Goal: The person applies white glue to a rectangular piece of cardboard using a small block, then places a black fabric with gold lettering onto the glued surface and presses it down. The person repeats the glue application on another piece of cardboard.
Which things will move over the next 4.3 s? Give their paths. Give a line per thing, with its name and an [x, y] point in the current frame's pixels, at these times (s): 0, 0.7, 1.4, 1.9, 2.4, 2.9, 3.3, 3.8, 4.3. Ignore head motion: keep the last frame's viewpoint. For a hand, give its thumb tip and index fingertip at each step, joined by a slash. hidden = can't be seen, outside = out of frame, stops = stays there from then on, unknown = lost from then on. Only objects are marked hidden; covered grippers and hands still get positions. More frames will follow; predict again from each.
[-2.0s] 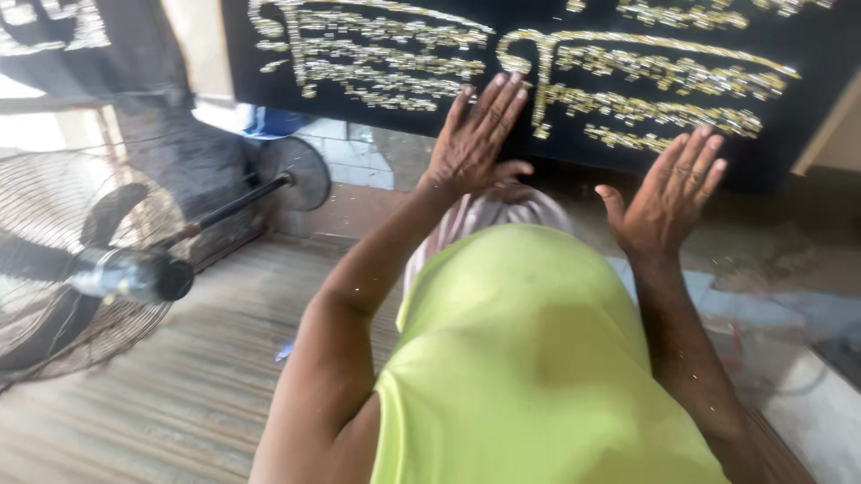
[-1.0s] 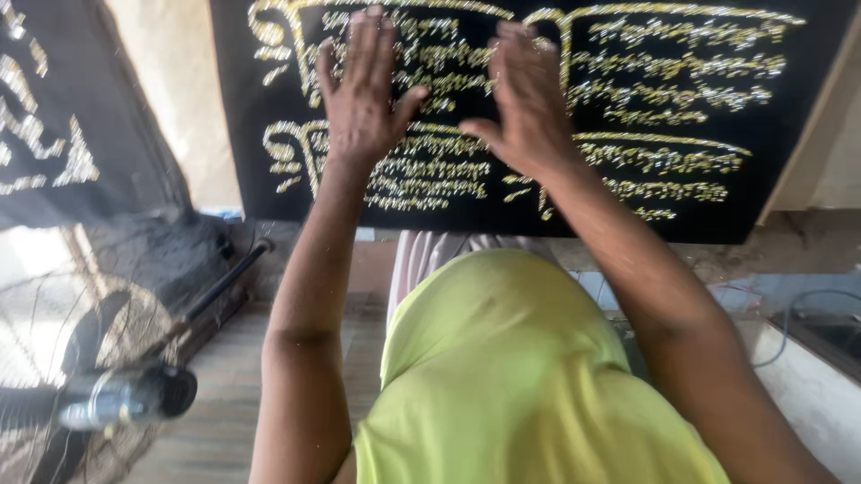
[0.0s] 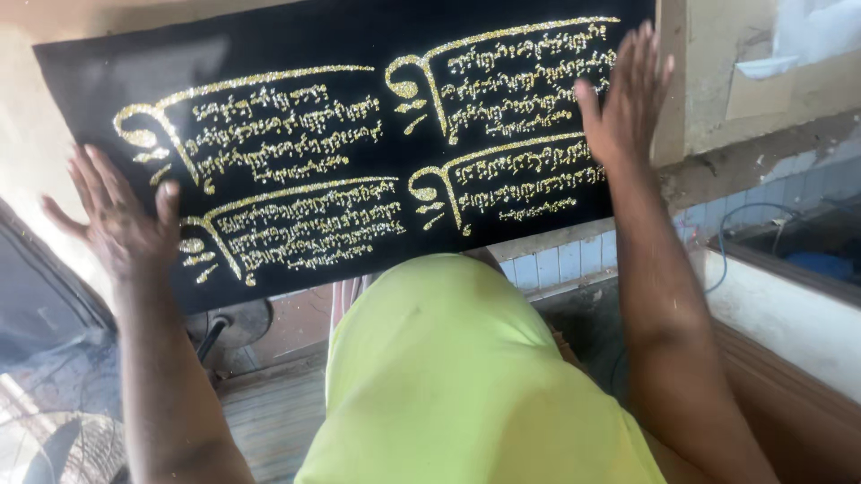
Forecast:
black fabric panel with gold lettering: [383, 148] [383, 148] [415, 135] [403, 102] outside outside outside outside outside
left hand: [164, 185]/[86, 152] [325, 308]/[339, 274] [182, 319]/[179, 314] [6, 304]/[15, 286] outside unknown
right hand: [581, 80]/[635, 35] [650, 237]/[664, 217] [649, 212]/[657, 198] [774, 139]/[777, 132] outside outside outside outside outside

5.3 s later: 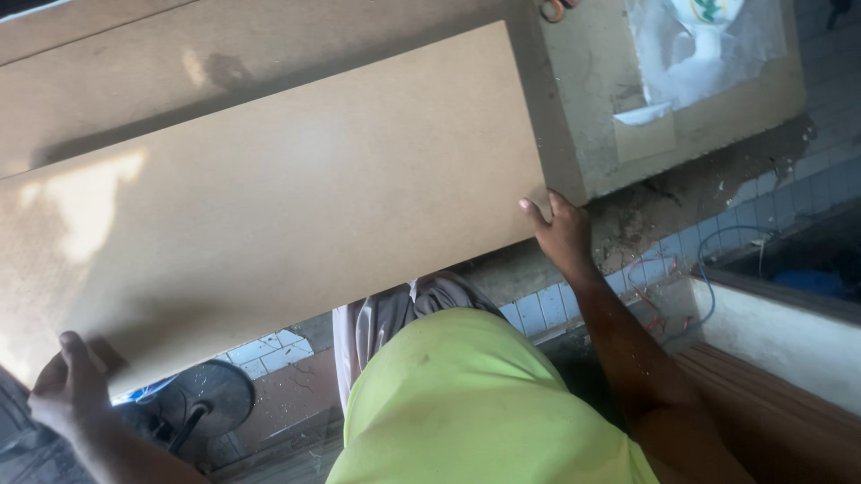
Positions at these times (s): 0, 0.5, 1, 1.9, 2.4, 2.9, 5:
large rectangular cardboard sheet: [276, 208] [280, 222] [280, 222] [280, 222] [337, 205] [343, 198] [400, 192]
small cardboard glue spreader: [644, 134] [644, 134] [721, 87] [669, 97] [545, 208] [439, 289] [192, 311]
left hand: [68, 345]/[91, 350] [125, 282]/[75, 290] [272, 203]/[231, 195] [208, 264]/[172, 265] [152, 302]/[87, 293] [137, 294]/[88, 284] [192, 186]/[157, 126]
right hand: [520, 201]/[538, 193] [621, 150]/[690, 140] [706, 110]/[705, 107] [681, 99]/[670, 93] [553, 230]/[545, 215] [463, 295]/[448, 286] [227, 339]/[225, 335]

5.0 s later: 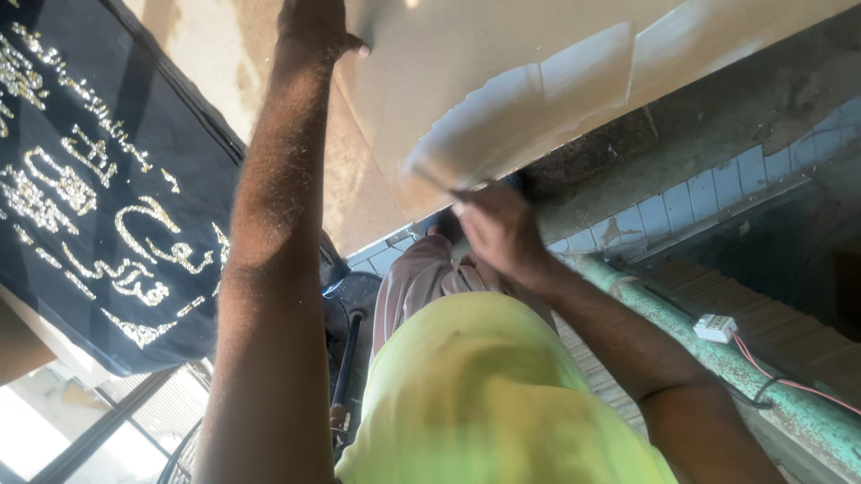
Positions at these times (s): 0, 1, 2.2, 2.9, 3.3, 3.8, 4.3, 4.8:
large rectangular cardboard sheet: [565, 54] outside [483, 66] [487, 83] [504, 83] [507, 80] [504, 69] [549, 82]
small cardboard glue spreader: [437, 181] [577, 160] [588, 202] [620, 63] [488, 197] [469, 243] [579, 187] [859, 159]
left hand: [371, 59]/outside [391, 18]/[357, 60] [419, 159]/[388, 107] [419, 151]/[387, 98] [422, 143]/[385, 89] [426, 149]/[394, 94] [442, 150]/[414, 105] [426, 198]/[350, 155]
right hand: [467, 210]/[466, 206] [605, 178]/[583, 163] [609, 204]/[600, 197] [626, 101]/[626, 88] [522, 225]/[519, 216] [500, 241]/[491, 233] [595, 214]/[588, 203] [852, 180]/[853, 166]

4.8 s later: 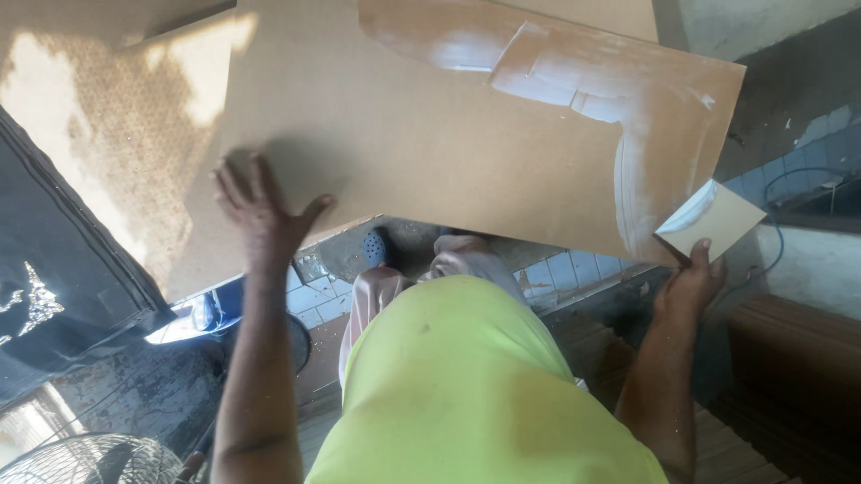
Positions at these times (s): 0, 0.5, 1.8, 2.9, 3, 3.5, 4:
large rectangular cardboard sheet: [464, 121] [417, 113] [406, 120] [395, 142] [395, 139] [397, 151] [401, 160]
small cardboard glue spreader: [710, 223] [660, 97] [648, 105] [578, 34] [439, 191] [439, 98] hidden
left hand: [334, 205]/[258, 149] [263, 280]/[202, 236] [263, 281]/[193, 254] [267, 285]/[195, 261] [263, 285]/[194, 263] [268, 290]/[192, 268] [271, 295]/[192, 275]
right hand: [705, 240]/[708, 230] [669, 116]/[669, 106] [637, 145]/[646, 126] [574, 47]/[568, 38] [474, 199]/[474, 199] [468, 112]/[463, 103] unknown

